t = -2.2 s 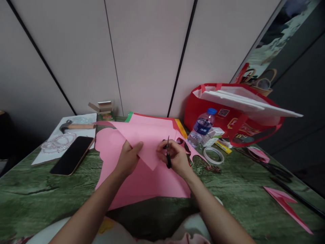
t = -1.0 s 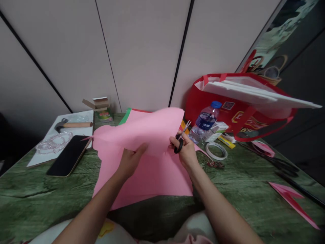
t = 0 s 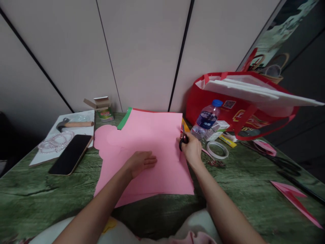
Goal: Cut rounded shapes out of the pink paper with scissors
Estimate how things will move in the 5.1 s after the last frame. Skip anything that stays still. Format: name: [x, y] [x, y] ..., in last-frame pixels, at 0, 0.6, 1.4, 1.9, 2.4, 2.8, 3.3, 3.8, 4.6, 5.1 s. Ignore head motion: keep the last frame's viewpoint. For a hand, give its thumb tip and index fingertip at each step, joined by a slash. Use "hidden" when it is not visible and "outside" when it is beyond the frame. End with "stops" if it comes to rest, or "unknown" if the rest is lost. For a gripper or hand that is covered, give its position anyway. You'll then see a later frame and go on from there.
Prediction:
black-handled scissors: [183, 138] [184, 139] [156, 162] [156, 163] [158, 174] [150, 181] [164, 169] [156, 164] [163, 154] [163, 154]
pink paper sheet with a pointed corner: [150, 134] [150, 132] [135, 125] [139, 126] [130, 126] [125, 126] [126, 129] [135, 126] [138, 129] [138, 130]
left hand: [154, 151]/[154, 154] [150, 144]/[153, 145] [132, 134]/[132, 128] [140, 139]/[139, 137] unknown
right hand: [179, 139]/[181, 136] [178, 133]/[180, 130] [144, 166]/[148, 155] [144, 169]/[146, 158] [157, 180]/[152, 170] [160, 186]/[151, 180] [162, 181]/[157, 165] [145, 171]/[146, 161] [153, 155]/[154, 149] [154, 153]/[155, 151]

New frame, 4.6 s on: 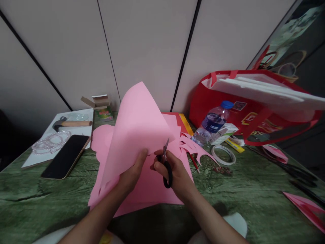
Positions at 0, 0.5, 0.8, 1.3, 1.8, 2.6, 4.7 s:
left hand: [144, 149]/[142, 146] [146, 151]/[148, 159] [148, 151]/[149, 159] [150, 153]/[151, 156] [151, 153]/[150, 153] [153, 154]/[154, 169] [157, 157]/[154, 172]
right hand: [154, 163]/[155, 155] [155, 161]/[156, 158] [155, 161]/[160, 155] [158, 159]/[161, 159] [156, 162]/[162, 157] [158, 159]/[161, 161] [160, 158]/[161, 163]

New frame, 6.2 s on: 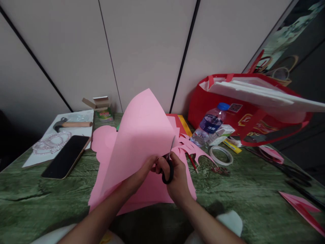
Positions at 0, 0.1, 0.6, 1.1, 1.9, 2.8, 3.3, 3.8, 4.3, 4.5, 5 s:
black-handled scissors: [168, 161] [168, 161] [164, 163] [166, 162] [167, 161] [166, 161] [166, 161] [165, 162] [165, 162] [165, 162] [161, 164]
pink paper sheet with a pointed corner: [142, 137] [142, 137] [137, 137] [140, 136] [140, 136] [139, 138] [138, 137] [137, 137] [137, 138] [137, 138] [135, 139]
right hand: [159, 156]/[161, 160] [158, 157]/[161, 161] [153, 161]/[157, 164] [156, 160]/[159, 158] [156, 159]/[159, 162] [156, 158]/[159, 161] [155, 159]/[159, 163] [154, 159]/[158, 162] [155, 160]/[158, 162] [154, 161]/[158, 163] [151, 164]/[155, 157]

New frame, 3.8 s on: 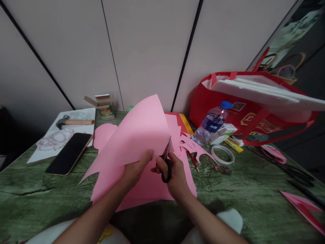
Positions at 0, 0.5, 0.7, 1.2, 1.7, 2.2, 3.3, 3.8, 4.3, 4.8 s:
left hand: [150, 150]/[148, 155] [149, 149]/[148, 155] [148, 148]/[148, 150] [154, 152]/[154, 159] [154, 152]/[156, 158] [154, 152]/[154, 159] [150, 150]/[148, 154] [147, 147]/[146, 146] stops
right hand: [156, 157]/[159, 160] [156, 157]/[159, 160] [155, 158]/[159, 160] [152, 161]/[156, 155] [153, 161]/[159, 151] [154, 161]/[159, 155] [154, 159]/[157, 159] [153, 161]/[156, 160] [151, 163]/[158, 152] [152, 162]/[158, 152]

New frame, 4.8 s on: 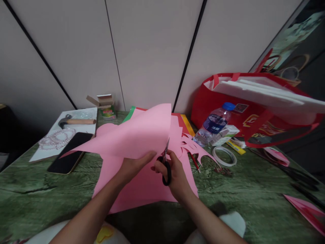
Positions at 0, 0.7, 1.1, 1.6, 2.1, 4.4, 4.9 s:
pink paper sheet with a pointed corner: [137, 137] [138, 136] [138, 136] [138, 135] [139, 134] [131, 130] [130, 128]
left hand: [153, 152]/[148, 148] [152, 151]/[149, 150] [153, 151]/[150, 147] [151, 149]/[148, 147] [151, 149]/[147, 148] [143, 141]/[142, 147] [143, 138]/[142, 142]

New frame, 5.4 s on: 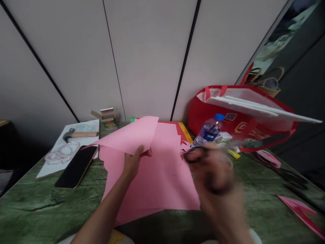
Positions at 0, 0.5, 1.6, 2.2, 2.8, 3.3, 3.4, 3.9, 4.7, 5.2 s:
black-handled scissors: [211, 161] [157, 171] [163, 168] [166, 165] stops
pink paper sheet with a pointed corner: [133, 138] [135, 141] [138, 146] stops
left hand: [144, 146]/[147, 148] [145, 149]/[144, 151] [150, 156]/[146, 149] [152, 158]/[149, 152] [152, 158]/[149, 152] [152, 158]/[149, 154] [152, 158]/[150, 155] [151, 158]/[149, 154] [150, 157]/[149, 153] [149, 156]/[147, 153]
right hand: [174, 158]/[170, 155] [147, 177]/[148, 171] [153, 172]/[156, 167] [156, 167]/[160, 167] [156, 166]/[158, 167] [157, 165]/[158, 167] [157, 165]/[158, 167] [157, 165]/[159, 168] stops

